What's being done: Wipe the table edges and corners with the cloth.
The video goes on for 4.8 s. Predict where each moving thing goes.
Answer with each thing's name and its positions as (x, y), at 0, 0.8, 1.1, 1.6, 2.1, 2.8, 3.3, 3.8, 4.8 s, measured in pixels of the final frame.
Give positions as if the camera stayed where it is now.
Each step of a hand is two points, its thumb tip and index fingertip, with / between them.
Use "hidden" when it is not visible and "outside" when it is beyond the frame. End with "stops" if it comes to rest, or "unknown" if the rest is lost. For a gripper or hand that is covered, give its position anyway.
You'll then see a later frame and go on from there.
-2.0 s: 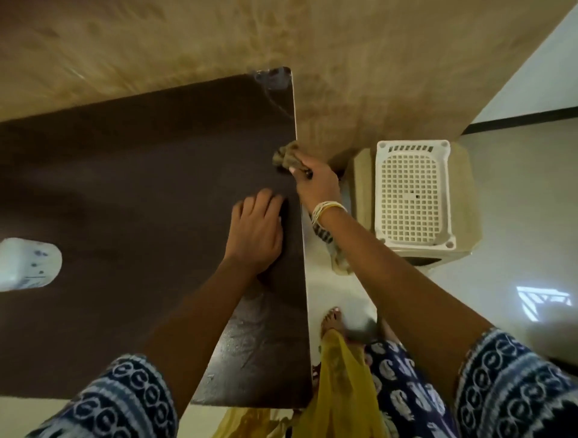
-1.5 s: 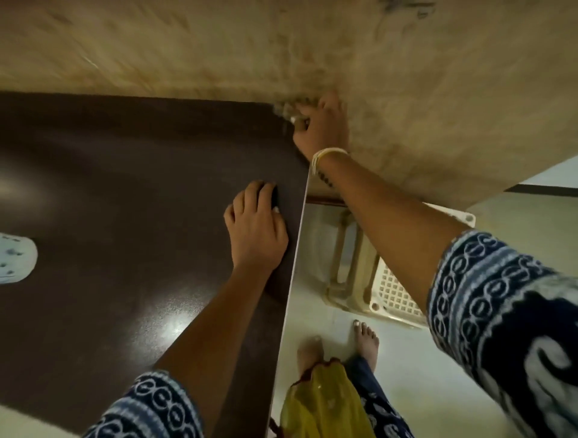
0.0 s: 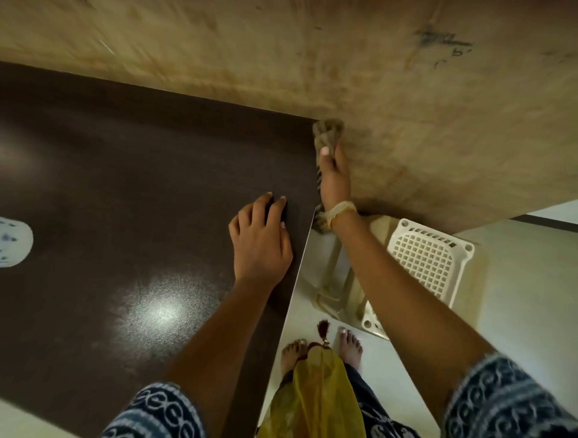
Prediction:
brown and black checked cloth: (325, 154) (297, 160) (294, 122) (296, 120) (290, 170) (231, 318) (205, 388) (91, 379) outside
left hand: (279, 226)/(277, 203) (279, 227)/(277, 203) (278, 224)/(277, 200) (279, 227)/(278, 209) (183, 280)/(185, 256) (88, 378)/(89, 347) (64, 402)/(68, 359) outside outside
right hand: (317, 158)/(324, 146) (273, 179)/(255, 161) (268, 133)/(263, 110) (276, 123)/(274, 101) (263, 176)/(268, 150) (189, 317)/(195, 282) (171, 360)/(195, 332) (54, 348)/(87, 327) outside

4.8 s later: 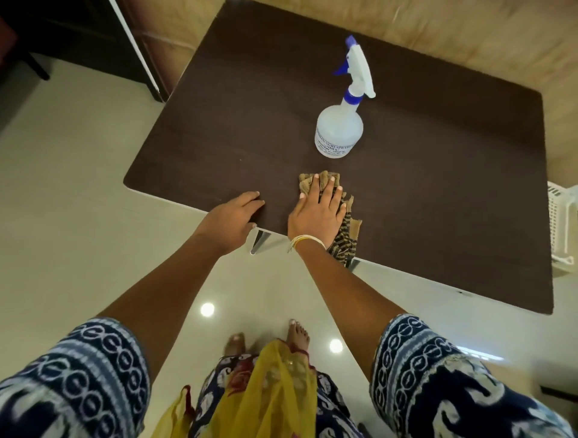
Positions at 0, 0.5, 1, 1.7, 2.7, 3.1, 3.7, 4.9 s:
brown and black checked cloth: (332, 211) (287, 194) (194, 158) (187, 127) (240, 22) (252, 19) (255, 17) (294, 33)
left hand: (254, 221)/(261, 196) (196, 197)/(208, 180) (137, 177)/(143, 168) (134, 182)/(136, 177) (208, 57)/(206, 63) (218, 60)/(221, 39) (219, 54)/(228, 43) (216, 53)/(227, 40)
right hand: (305, 197)/(318, 180) (264, 174)/(285, 164) (162, 142)/(179, 127) (148, 135)/(156, 127) (204, 25)/(214, 28) (224, 2)/(233, 2) (228, 0)/(234, 2) (270, 10)/(284, 9)

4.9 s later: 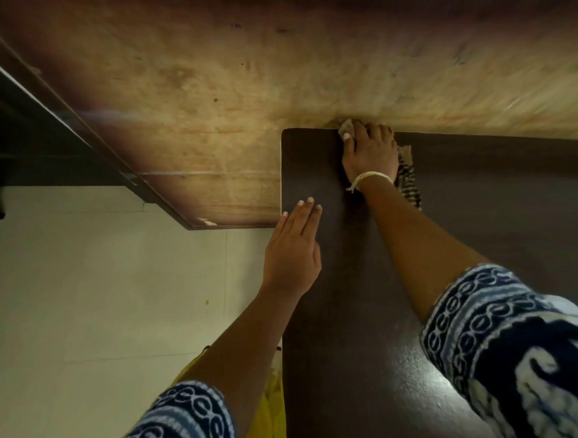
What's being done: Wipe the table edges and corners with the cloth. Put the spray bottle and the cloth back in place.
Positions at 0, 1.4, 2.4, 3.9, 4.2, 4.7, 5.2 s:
brown and black checked cloth: (387, 160) (475, 272) (387, 393) outside outside outside outside
left hand: (311, 237)/(313, 206) (283, 281)/(286, 279) outside/(278, 416) outside outside outside outside
right hand: (349, 138)/(358, 125) (439, 245)/(459, 231) (332, 354)/(340, 311) outside outside outside outside

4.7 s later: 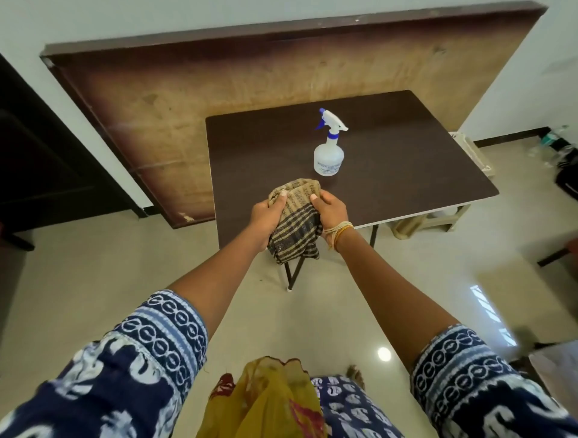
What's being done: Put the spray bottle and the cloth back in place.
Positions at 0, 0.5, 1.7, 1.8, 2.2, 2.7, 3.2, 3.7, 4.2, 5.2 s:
brown and black checked cloth: (294, 221) (383, 210) (333, 201) stops
white spray bottle with blue trigger: (329, 154) (329, 154) (329, 154) (329, 154) (330, 157) (377, 147) (470, 129) (516, 115) (484, 120) (458, 136)
left hand: (288, 191)/(291, 203) (353, 173)/(355, 192) (313, 190)/(306, 189) (313, 185)/(303, 181) (320, 151)/(310, 147) (354, 126)/(354, 131) (449, 118)/(442, 122) (492, 109)/(484, 114) (473, 121)/(466, 125) (477, 128)/(469, 129)
right hand: (314, 197)/(310, 193) (387, 197)/(375, 201) (348, 201)/(346, 195) (345, 188)/(350, 189) (324, 142)/(327, 140) (389, 116)/(384, 125) (484, 98)/(483, 102) (527, 85)/(523, 89) (489, 105)/(487, 108) (490, 131)/(484, 125)

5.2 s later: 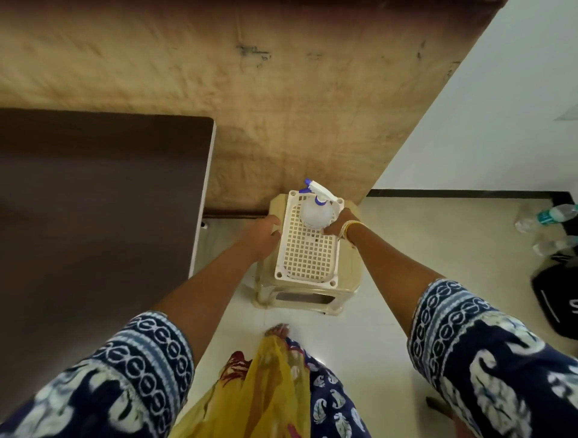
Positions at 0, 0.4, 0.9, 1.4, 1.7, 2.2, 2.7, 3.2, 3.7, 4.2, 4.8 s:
brown and black checked cloth: outside outside outside outside outside outside outside outside (64, 347) (244, 294) (322, 253)
left hand: (277, 229)/(278, 223) (247, 235)/(247, 221) (75, 292)/(84, 266) (15, 323)/(25, 290) outside outside outside outside (65, 321)/(112, 318) (214, 221)/(256, 250) (301, 241)/(296, 231)
right hand: (322, 233)/(332, 214) (314, 233)/(325, 227) (135, 285)/(168, 252) (57, 295)/(82, 265) (23, 306)/(49, 275) outside outside outside (98, 371)/(124, 359) (277, 316)/(271, 297) (350, 254)/(360, 246)

